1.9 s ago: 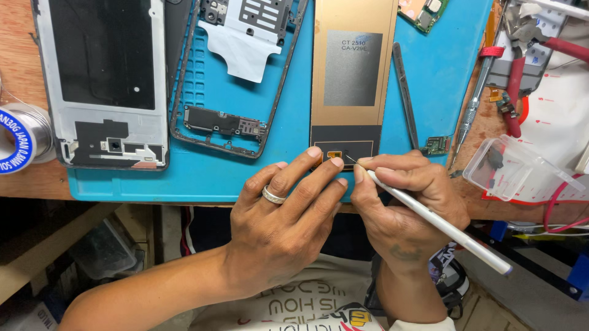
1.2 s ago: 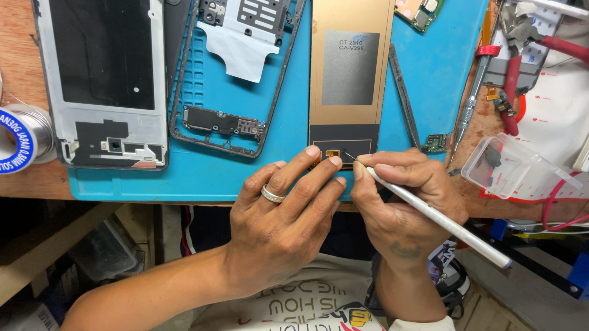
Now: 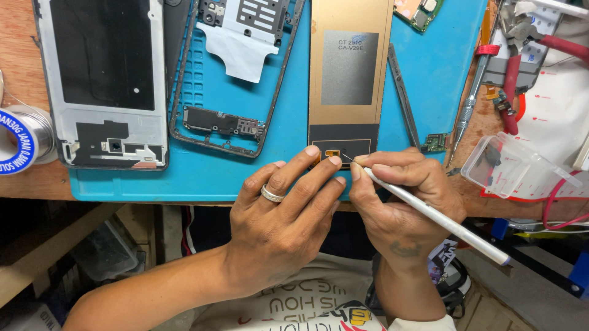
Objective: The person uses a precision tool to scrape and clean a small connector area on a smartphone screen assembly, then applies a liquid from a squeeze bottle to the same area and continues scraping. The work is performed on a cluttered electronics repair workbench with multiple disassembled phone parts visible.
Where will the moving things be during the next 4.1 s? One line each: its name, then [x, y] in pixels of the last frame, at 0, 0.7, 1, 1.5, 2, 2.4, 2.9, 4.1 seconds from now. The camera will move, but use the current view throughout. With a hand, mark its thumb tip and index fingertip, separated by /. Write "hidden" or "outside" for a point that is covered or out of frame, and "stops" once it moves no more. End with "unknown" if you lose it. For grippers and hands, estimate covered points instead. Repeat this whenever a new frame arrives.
silver precision craft knife: [430, 211] [431, 211] [431, 210] [433, 211] [433, 211] [431, 211] [430, 210] [416, 202]
left hand: [327, 198]/[339, 179] [329, 199]/[340, 179] [328, 199]/[340, 179] [329, 199]/[340, 179] [328, 200]/[340, 181] [329, 200]/[340, 180] [328, 200]/[340, 180] [334, 192]/[342, 155]
right hand: [356, 165]/[380, 171] [358, 165]/[382, 171] [359, 164]/[382, 172] [361, 166]/[384, 172] [359, 165]/[384, 169] [360, 165]/[384, 170] [359, 165]/[382, 168] [375, 162]/[396, 162]

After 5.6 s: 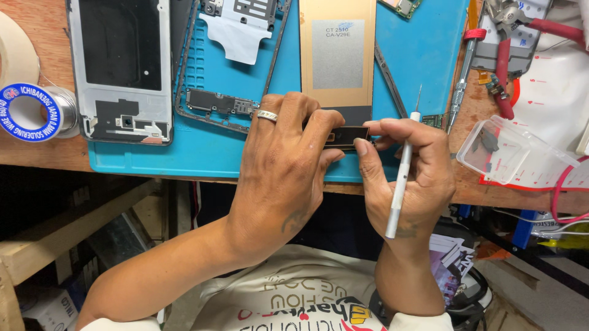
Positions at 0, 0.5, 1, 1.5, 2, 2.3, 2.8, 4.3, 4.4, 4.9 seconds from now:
silver precision craft knife: [404, 167] [402, 165] [402, 165] [398, 163] [396, 164] [396, 165] [396, 166] [392, 164] stops
gold-backed phone screen assembly with flex cable: [338, 59] [337, 59] [338, 60] [337, 62] [335, 63] [334, 64] [334, 64] [330, 66] stops
left hand: [337, 153]/[336, 123] [337, 152]/[338, 119] [336, 154]/[325, 125] [338, 154]/[320, 127] [336, 157]/[316, 126] [337, 158]/[314, 125] [337, 157]/[315, 133] [329, 159]/[308, 132] [329, 158]/[308, 130] [326, 161]/[309, 136]
right hand: [357, 141]/[386, 131] [359, 138]/[384, 131] [362, 140]/[385, 131] [356, 143]/[382, 130] [356, 143]/[381, 131] [357, 143]/[379, 133] [357, 143]/[380, 132] [354, 144]/[376, 131] stops

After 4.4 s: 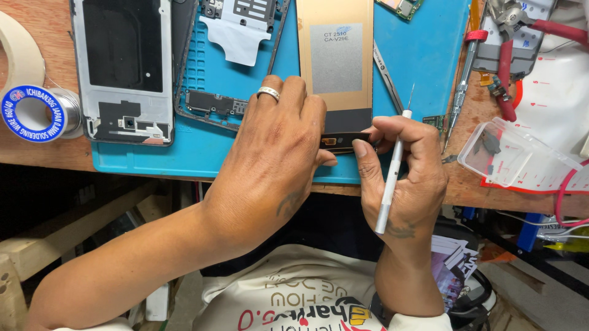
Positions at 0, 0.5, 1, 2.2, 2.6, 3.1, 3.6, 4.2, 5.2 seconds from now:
silver precision craft knife: [396, 163] [392, 164] [394, 164] [395, 157] [368, 138] [374, 136] [377, 139] [379, 144] [393, 147]
left hand: [332, 155]/[310, 126] [328, 157]/[311, 132] [328, 160]/[311, 126] [322, 160]/[312, 127] [315, 156]/[316, 111] [311, 150]/[313, 125] [314, 149]/[311, 128] [314, 150]/[311, 132] [315, 148]/[315, 126]
right hand: [357, 141]/[380, 129] [355, 142]/[379, 125] [357, 142]/[379, 131] [348, 142]/[378, 123] [329, 131]/[341, 100] [332, 125]/[349, 106] [337, 126]/[353, 112] [338, 130]/[356, 116] [356, 131]/[366, 110]

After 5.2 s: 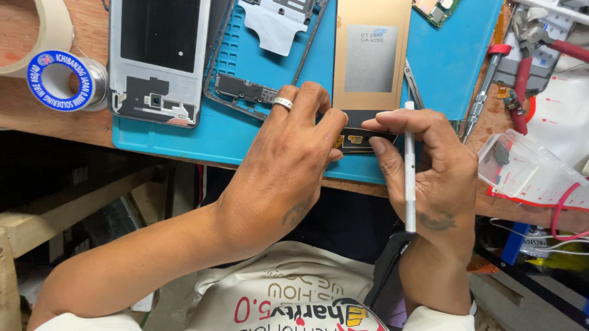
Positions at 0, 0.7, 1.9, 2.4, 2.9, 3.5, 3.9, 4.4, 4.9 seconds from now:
silver precision craft knife: [410, 157] [412, 162] [448, 180] [446, 198] [442, 175] [439, 199] [435, 200] [430, 198] [414, 208]
left hand: [334, 153]/[337, 131] [335, 157]/[347, 128] [352, 151]/[354, 124] [351, 149]/[355, 120] [352, 153]/[357, 125] [353, 152]/[361, 122] [353, 156]/[359, 124] stops
right hand: [374, 140]/[387, 119] [373, 139]/[393, 131] [419, 160]/[427, 138] [413, 171]/[427, 155] [419, 137]/[439, 111] [390, 158]/[404, 149] [378, 156]/[395, 156] [379, 155]/[394, 153] [374, 163]/[392, 163]

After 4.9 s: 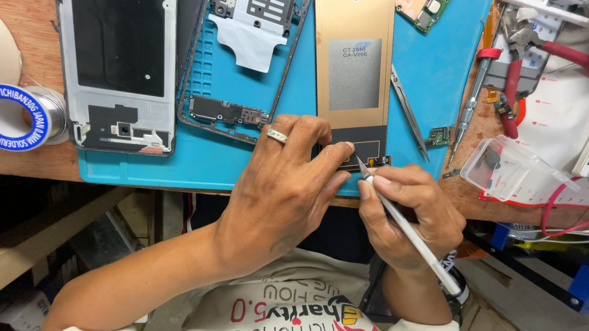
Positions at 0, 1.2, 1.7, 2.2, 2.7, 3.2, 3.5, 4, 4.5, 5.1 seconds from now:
silver precision craft knife: [409, 230] [401, 228] [398, 227] [400, 227] [421, 238] [439, 213] [434, 211] [435, 211] [433, 212] [414, 229]
right hand: [364, 181]/[383, 183] [361, 180]/[377, 183] [358, 180]/[377, 185] [358, 182]/[377, 186] [373, 180]/[393, 178] [370, 163]/[386, 168] [366, 161]/[385, 169] [366, 161]/[385, 170] [366, 162]/[385, 171] [364, 170]/[385, 178]

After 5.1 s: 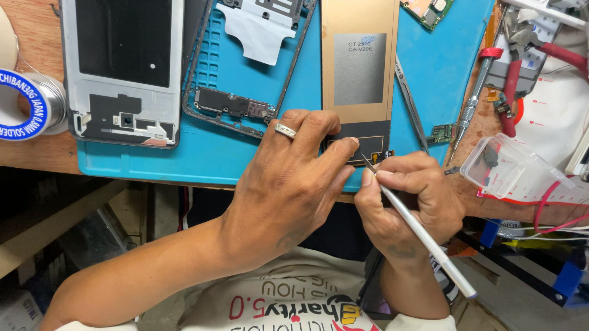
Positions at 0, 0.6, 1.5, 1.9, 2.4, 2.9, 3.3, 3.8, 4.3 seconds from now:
left hand: [346, 175]/[349, 142] [348, 174]/[349, 142] [347, 173]/[350, 142] [348, 174]/[349, 142] [348, 173]/[351, 142] [348, 174]/[350, 142] [348, 174]/[351, 143] [347, 173]/[354, 127] [348, 172]/[355, 139]
right hand: [367, 169]/[389, 177] [365, 163]/[384, 171] [364, 163]/[383, 172] [367, 166]/[386, 174] [367, 164]/[385, 173] [366, 164]/[385, 175] [365, 165]/[385, 177] [378, 174]/[399, 179] [370, 182]/[390, 178]

